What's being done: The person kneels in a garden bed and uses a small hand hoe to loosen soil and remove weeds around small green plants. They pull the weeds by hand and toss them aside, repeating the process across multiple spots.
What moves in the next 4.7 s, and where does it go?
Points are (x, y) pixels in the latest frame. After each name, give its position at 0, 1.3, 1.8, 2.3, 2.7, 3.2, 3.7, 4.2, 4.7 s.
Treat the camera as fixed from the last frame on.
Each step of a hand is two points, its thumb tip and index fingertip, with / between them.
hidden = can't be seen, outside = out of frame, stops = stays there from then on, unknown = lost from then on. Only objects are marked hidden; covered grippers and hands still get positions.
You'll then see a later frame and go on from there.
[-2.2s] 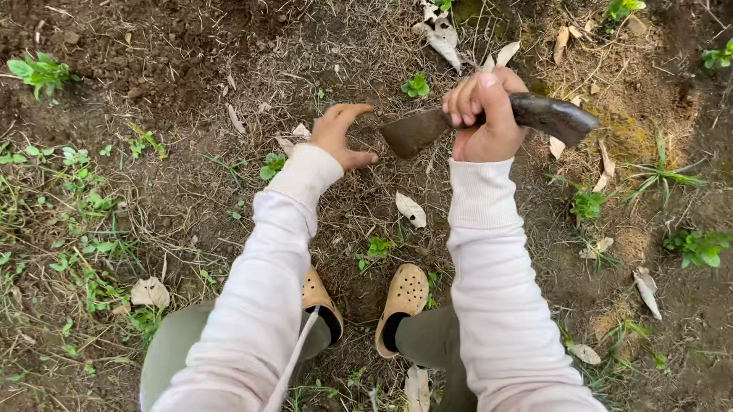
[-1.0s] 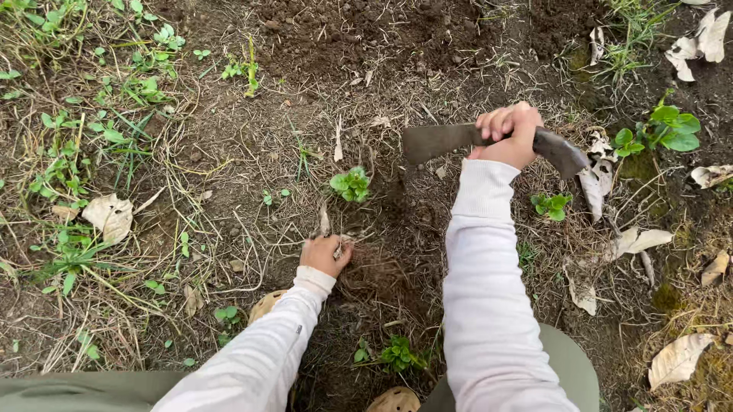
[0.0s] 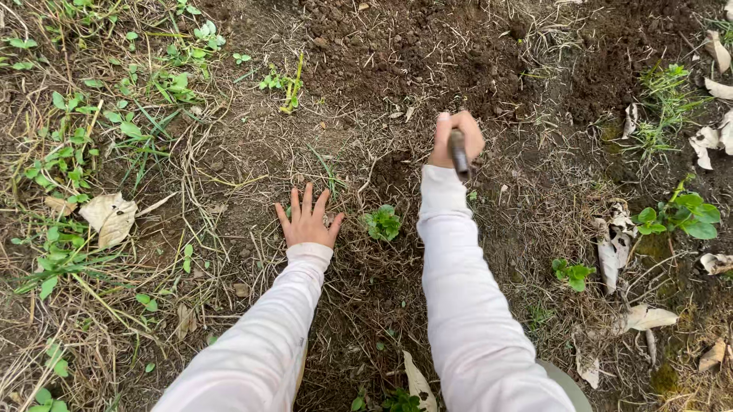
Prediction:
hand hoe blade with dark curved handle: (457, 149) (374, 154) (427, 175) (397, 271) (499, 279) (453, 267) (440, 271) (462, 271) (390, 144)
clump of dry weeds and leaves: (364, 269) hidden (348, 219) (349, 273) (399, 323) (399, 342) (384, 344) stops
left hand: (343, 215)/(326, 191) (345, 214)/(302, 182) (320, 185)/(309, 163) (337, 254)/(322, 237) (394, 304)/(369, 267) (401, 324)/(368, 288) (323, 245)/(332, 189) (351, 306)/(352, 278) (324, 191)/(311, 162)
right hand: (444, 106)/(445, 126) (346, 128)/(352, 145) (430, 151)/(428, 173) (381, 251)/(389, 276) (500, 253)/(502, 278) (443, 236)/(450, 256) (424, 248)/(434, 269) (448, 244)/(453, 271) (399, 102)/(392, 122)

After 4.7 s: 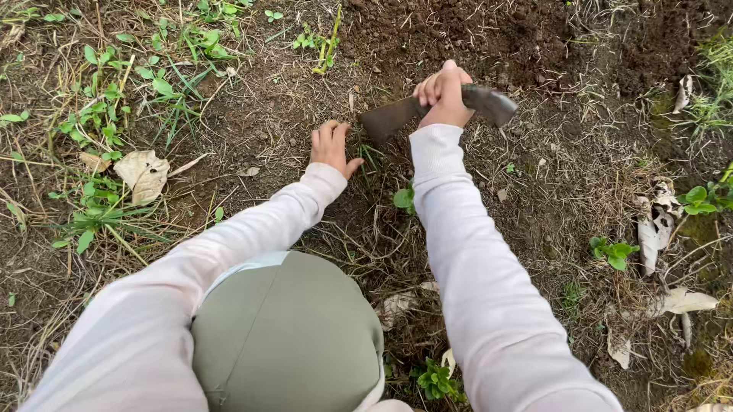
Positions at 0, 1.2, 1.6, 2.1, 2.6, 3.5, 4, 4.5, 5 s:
hand hoe blade with dark curved handle: (438, 103) (447, 113) (467, 119) (568, 181) (519, 277) (603, 297) (533, 283) (541, 259) (553, 224)
clump of dry weeds and leaves: (412, 315) (412, 315) (412, 315) (412, 315) (412, 315) (439, 337) (441, 338) (427, 369) (427, 344)
thin green grass weed: (365, 151) (348, 145) (343, 152) (375, 210) hidden hidden hidden hidden hidden
left hand: (357, 158)/(346, 126) (354, 145)/(352, 139) (357, 148)/(356, 142) (369, 226)/(382, 213) (406, 287)/(411, 245) (378, 348)/(413, 348) (385, 308)/(410, 310) (351, 333)/(374, 341) (351, 320)/(376, 324)
right hand: (451, 57)/(442, 78) (471, 80)/(458, 101) (473, 80)/(464, 108) (604, 153)/(573, 189) (499, 251)/(502, 279) (588, 273)/(587, 303) (556, 251)/(550, 271) unknown

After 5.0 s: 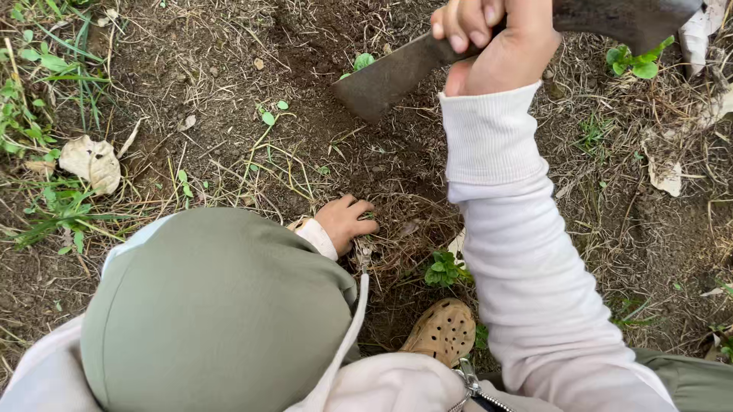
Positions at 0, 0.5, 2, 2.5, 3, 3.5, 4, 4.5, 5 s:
hand hoe blade with dark curved handle: (504, 25) (430, 86) (408, 97) (443, 77) (438, 77) (439, 79) (439, 82) (512, 76) (605, 54)
clump of dry weeds and leaves: (403, 231) (372, 222) (372, 222) (372, 222) (372, 222) (372, 222) (403, 236) (394, 204) (354, 130)
left hand: (348, 234)/(373, 230) (340, 236)/(354, 201) (316, 158)/(342, 145) (329, 161)/(347, 156) (333, 162)/(342, 155) (343, 170)/(358, 158) (375, 274)/(405, 244) (348, 190)/(372, 181) (305, 126)/(318, 103)
right hand: outside/(487, 45) (441, 35)/(442, 76) (373, 77)/(391, 110) (437, 40)/(444, 79) (422, 45)/(434, 82) (424, 46)/(436, 82) (424, 49)/(435, 84) (499, 38)/(504, 85) outside/(635, 43)

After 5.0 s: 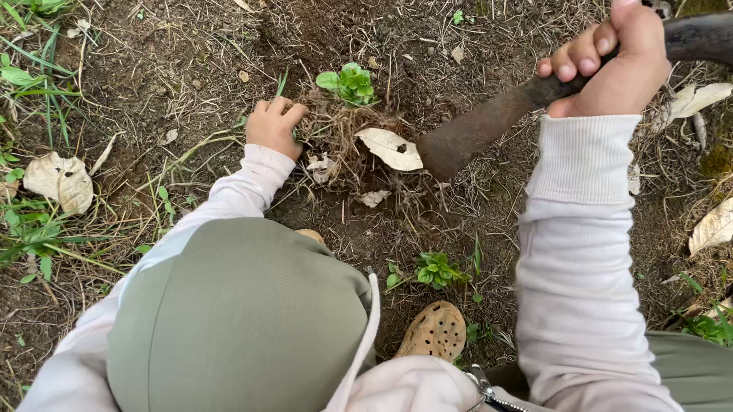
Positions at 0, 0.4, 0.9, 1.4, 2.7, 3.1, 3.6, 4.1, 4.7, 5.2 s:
hand hoe blade with dark curved handle: (578, 71) (448, 110) (404, 95) hidden hidden hidden hidden hidden hidden hidden
clump of dry weeds and leaves: (353, 143) (345, 149) (317, 127) hidden hidden hidden hidden hidden hidden hidden
left hand: (293, 139)/(307, 116) (321, 162)/(303, 121) (316, 175)/(302, 125) (149, 185)/outside unknown
right hand: (622, 17)/(604, 61) (461, 73)/(459, 93) (376, 59)/(388, 90) unknown

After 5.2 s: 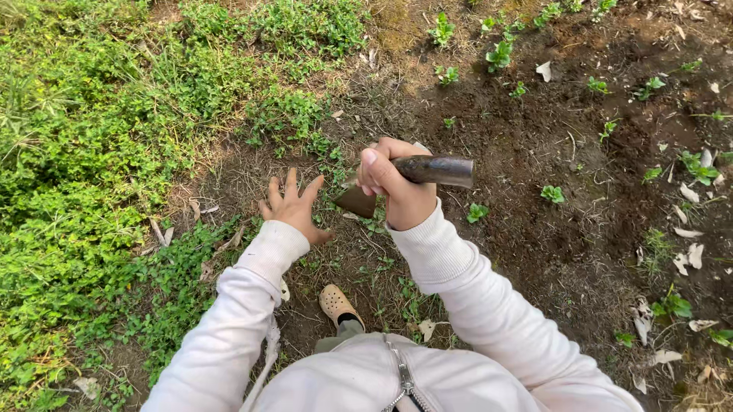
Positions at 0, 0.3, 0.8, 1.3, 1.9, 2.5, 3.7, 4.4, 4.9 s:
hand hoe blade with dark curved handle: (399, 174) (566, 234) outside outside outside outside outside (673, 379) (701, 395)
left hand: (331, 241)/(322, 177) (418, 265)/(422, 199) (576, 350)/(601, 283) (661, 393)/(706, 335) outside outside (715, 403)/(715, 376) (597, 366)/(609, 357) (597, 360)/(601, 360)
right hand: (368, 154)/(385, 182) (538, 207)/(542, 238) outside outside outside outside outside (686, 373)/(681, 378) (717, 392)/(701, 393)

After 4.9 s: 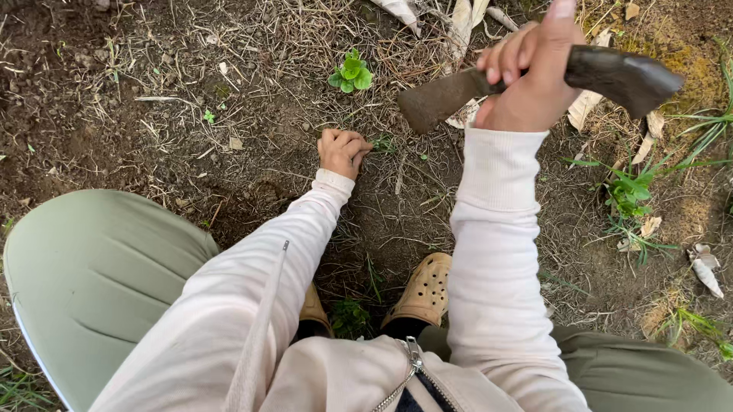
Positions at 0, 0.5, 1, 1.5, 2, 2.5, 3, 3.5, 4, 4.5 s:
hand hoe blade with dark curved handle: (529, 71) (498, 94) (536, 56) (485, 97) (448, 55) (437, 69) (415, 105) (409, 100) (392, 105) (395, 121)
left hand: (366, 150)/(368, 144) (362, 151)/(364, 146) (362, 147)/(361, 142) (354, 146)/(359, 141) (354, 146)/(361, 142) (352, 150)/(356, 143) (360, 144)/(363, 137) (363, 148)/(361, 141) (344, 138)/(351, 123) (343, 119)/(339, 112)
right hand: (564, 17)/(529, 63) (553, 50)/(530, 76) (572, 16)/(541, 67) (534, 52)/(520, 75) (460, 11)/(455, 49) (441, 25)/(436, 57) (390, 108)/(391, 102) (378, 113)/(379, 102) (377, 114)/(362, 83) (397, 107)/(402, 89)

